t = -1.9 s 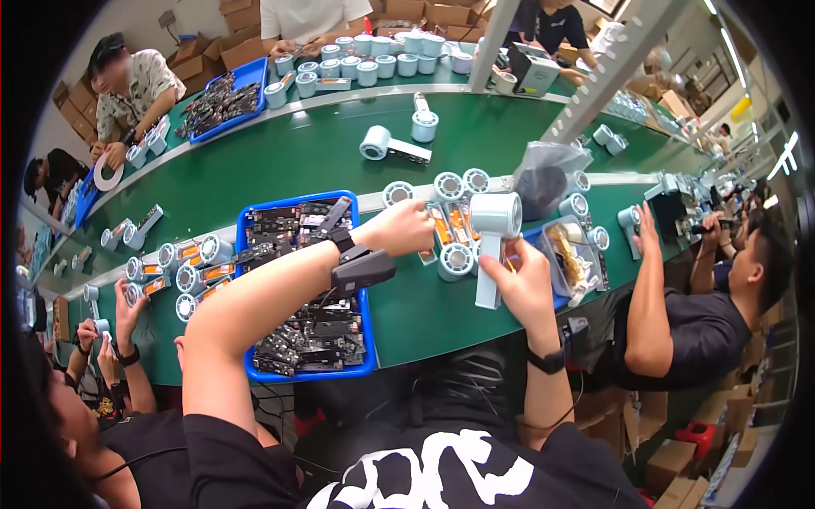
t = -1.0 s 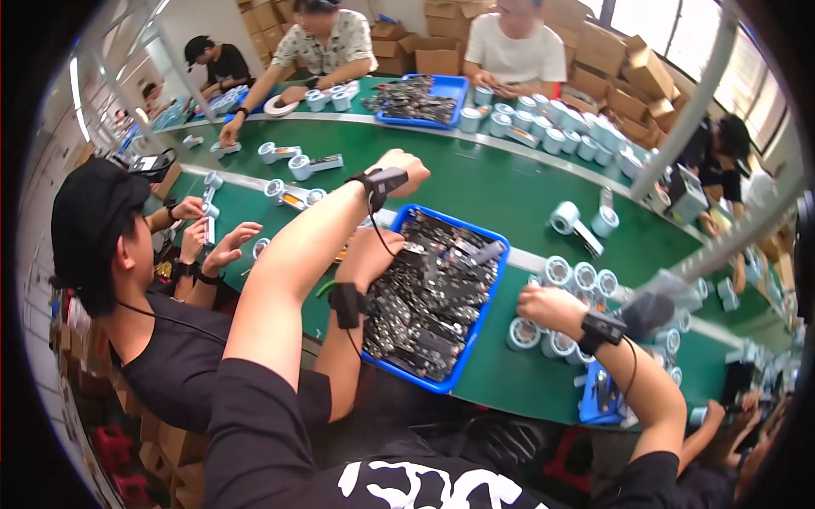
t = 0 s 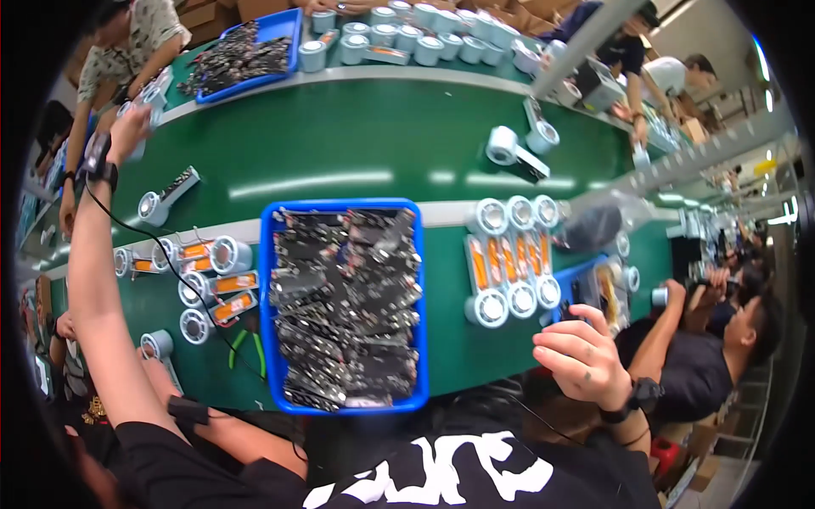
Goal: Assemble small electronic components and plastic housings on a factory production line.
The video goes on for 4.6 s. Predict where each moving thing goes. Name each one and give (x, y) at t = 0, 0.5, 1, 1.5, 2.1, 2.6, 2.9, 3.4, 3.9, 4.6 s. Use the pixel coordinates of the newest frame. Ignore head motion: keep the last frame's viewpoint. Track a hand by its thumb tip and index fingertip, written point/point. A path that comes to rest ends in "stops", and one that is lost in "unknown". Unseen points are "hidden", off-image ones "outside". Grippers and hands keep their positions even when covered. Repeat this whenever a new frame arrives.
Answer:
light blue handheld fan housing with orange battery: (143, 112) (481, 241) (462, 243) (470, 246) stops
light blue handheld fan housing with orange battery: hidden hidden hidden (98, 218) (98, 218) hidden hidden hidden (483, 389) (457, 337)
left hand: (160, 127)/(167, 117) (461, 266)/(458, 262) (464, 275)/(469, 272) (299, 172)/(295, 162) (125, 195)/(121, 196) (238, 112)/(240, 115) (305, 140)/(311, 144) (388, 253)/(402, 244) (462, 416)/(460, 407) (460, 407)/(449, 408)
right hand: (551, 357)/(536, 351) (558, 422)/(556, 424) (542, 418)/(541, 421) (529, 376)/(519, 378) (538, 338)/(530, 328) (526, 344)/(515, 321) (534, 364)/(527, 339) (539, 378)/(561, 331) (496, 412)/(528, 357) (423, 361)/(414, 346)

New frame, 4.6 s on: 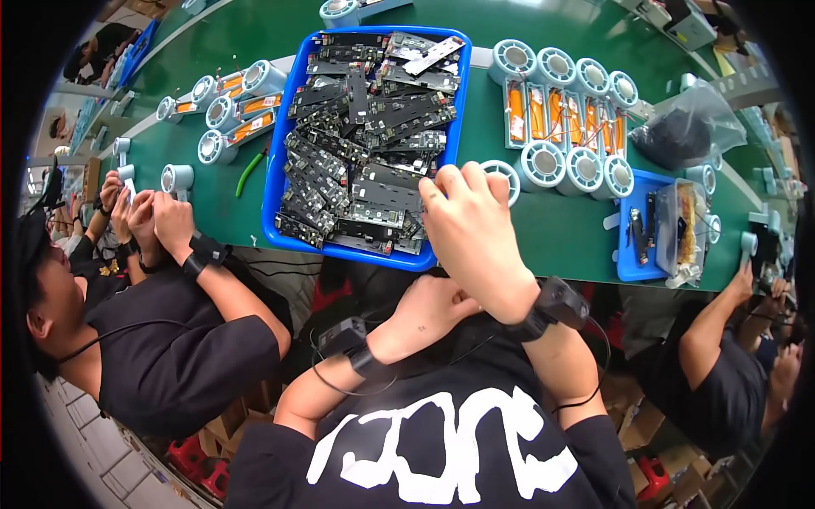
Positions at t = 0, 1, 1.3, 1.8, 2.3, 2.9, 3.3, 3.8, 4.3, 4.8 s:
narrow black circuit board: hidden (446, 283) (437, 275) (444, 267) (474, 255) (467, 245) (477, 251) (490, 258) (502, 265) (532, 248)
left hand: (479, 298)/(466, 297) (464, 295)/(460, 279) (464, 281)/(455, 252) (464, 265)/(460, 239) (483, 267)/(480, 228) (476, 257)/(462, 219) (464, 259)/(466, 226) (481, 260)/(481, 227) (489, 291)/(491, 249) (461, 235)/(465, 216)
right hand: (440, 213)/(431, 186) (487, 244)/(481, 230) (484, 242)/(479, 234) (508, 222)/(505, 213) (496, 224)/(493, 216) (483, 235)/(485, 227) (485, 243)/(482, 229) (493, 241)/(497, 234) (499, 279)/(509, 247) (535, 256)/(532, 224)

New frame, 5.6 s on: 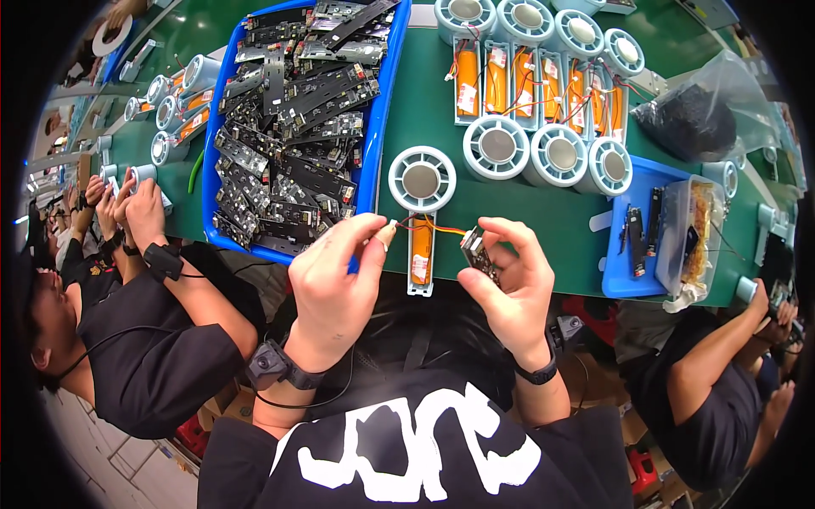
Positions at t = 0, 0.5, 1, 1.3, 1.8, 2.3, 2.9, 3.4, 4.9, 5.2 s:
narrow black circuit board: (479, 255) (486, 234) (482, 243) (476, 245) (472, 249) (473, 250) (472, 252) (490, 242) (493, 239) (485, 238)
left hand: (380, 235)/(383, 219) (425, 239)/(436, 229) (446, 244)/(451, 231) (443, 243)/(451, 234) (438, 243)/(443, 235) (441, 249)/(446, 237) (419, 256)/(420, 227) (425, 253)/(429, 225) (456, 238)/(464, 230) (453, 244)/(461, 227)
right hand: (472, 264)/(479, 218) (478, 252)/(479, 209) (473, 261)/(480, 221) (465, 267)/(474, 227) (455, 267)/(469, 236) (458, 270)/(469, 236) (460, 280)/(464, 237) (486, 242)/(489, 200) (478, 256)/(496, 225) (474, 259)/(489, 229)

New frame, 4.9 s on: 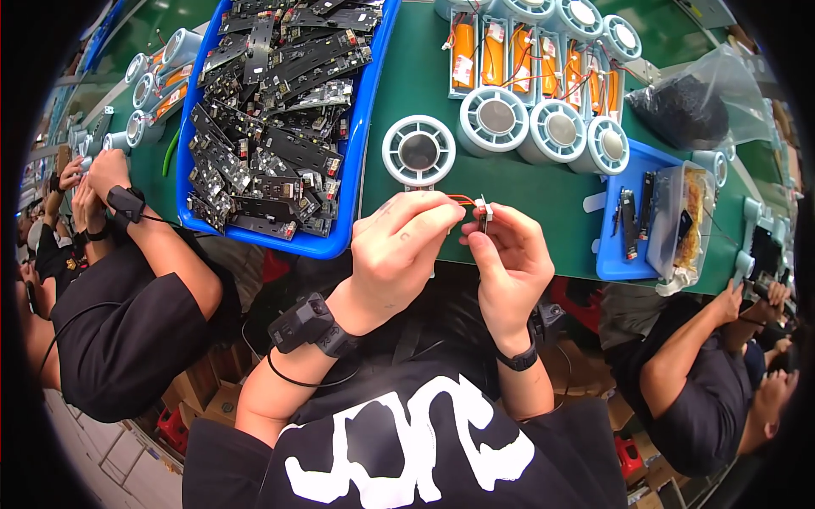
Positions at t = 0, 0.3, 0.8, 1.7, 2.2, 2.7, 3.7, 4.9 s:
narrow black circuit board: (484, 218) (477, 217) (471, 223) (473, 229) (473, 231) (475, 217) (452, 212) (447, 211)
left hand: (447, 216)/(457, 206) (443, 222)/(453, 203) (446, 216)/(452, 206) (444, 227)/(457, 209) (448, 231)/(455, 217) (443, 236)/(439, 209) (408, 216)/(411, 195) (412, 243)/(415, 196)
right hand: (468, 236)/(488, 204) (464, 239)/(481, 207) (460, 242)/(474, 212) (470, 246)/(468, 211) (473, 242)/(465, 215) (477, 234)/(468, 211) (441, 222)/(453, 200) (446, 220)/(450, 186)

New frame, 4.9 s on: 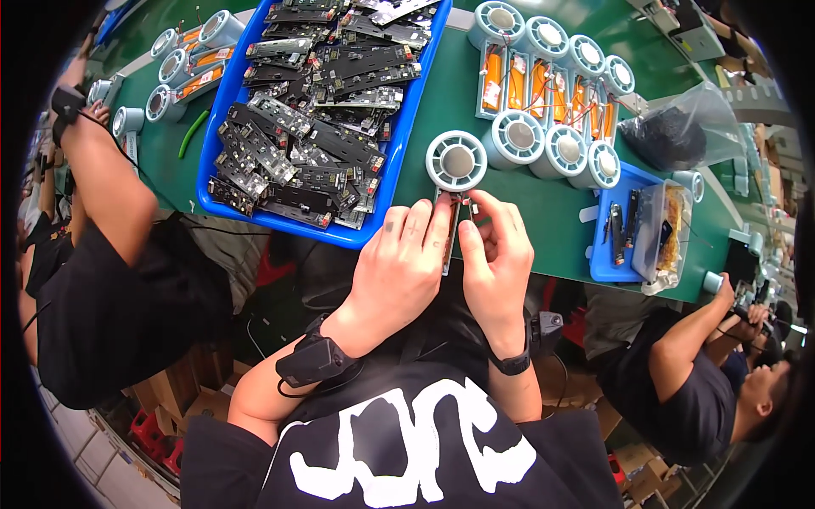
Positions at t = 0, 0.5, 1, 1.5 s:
left hand: (431, 242)/(439, 199) (426, 254)/(438, 209) (433, 249)/(446, 203) (421, 258)/(439, 201)
right hand: (466, 221)/(471, 192) (453, 227)/(451, 194) (462, 225)/(469, 193) (456, 222)/(472, 193)

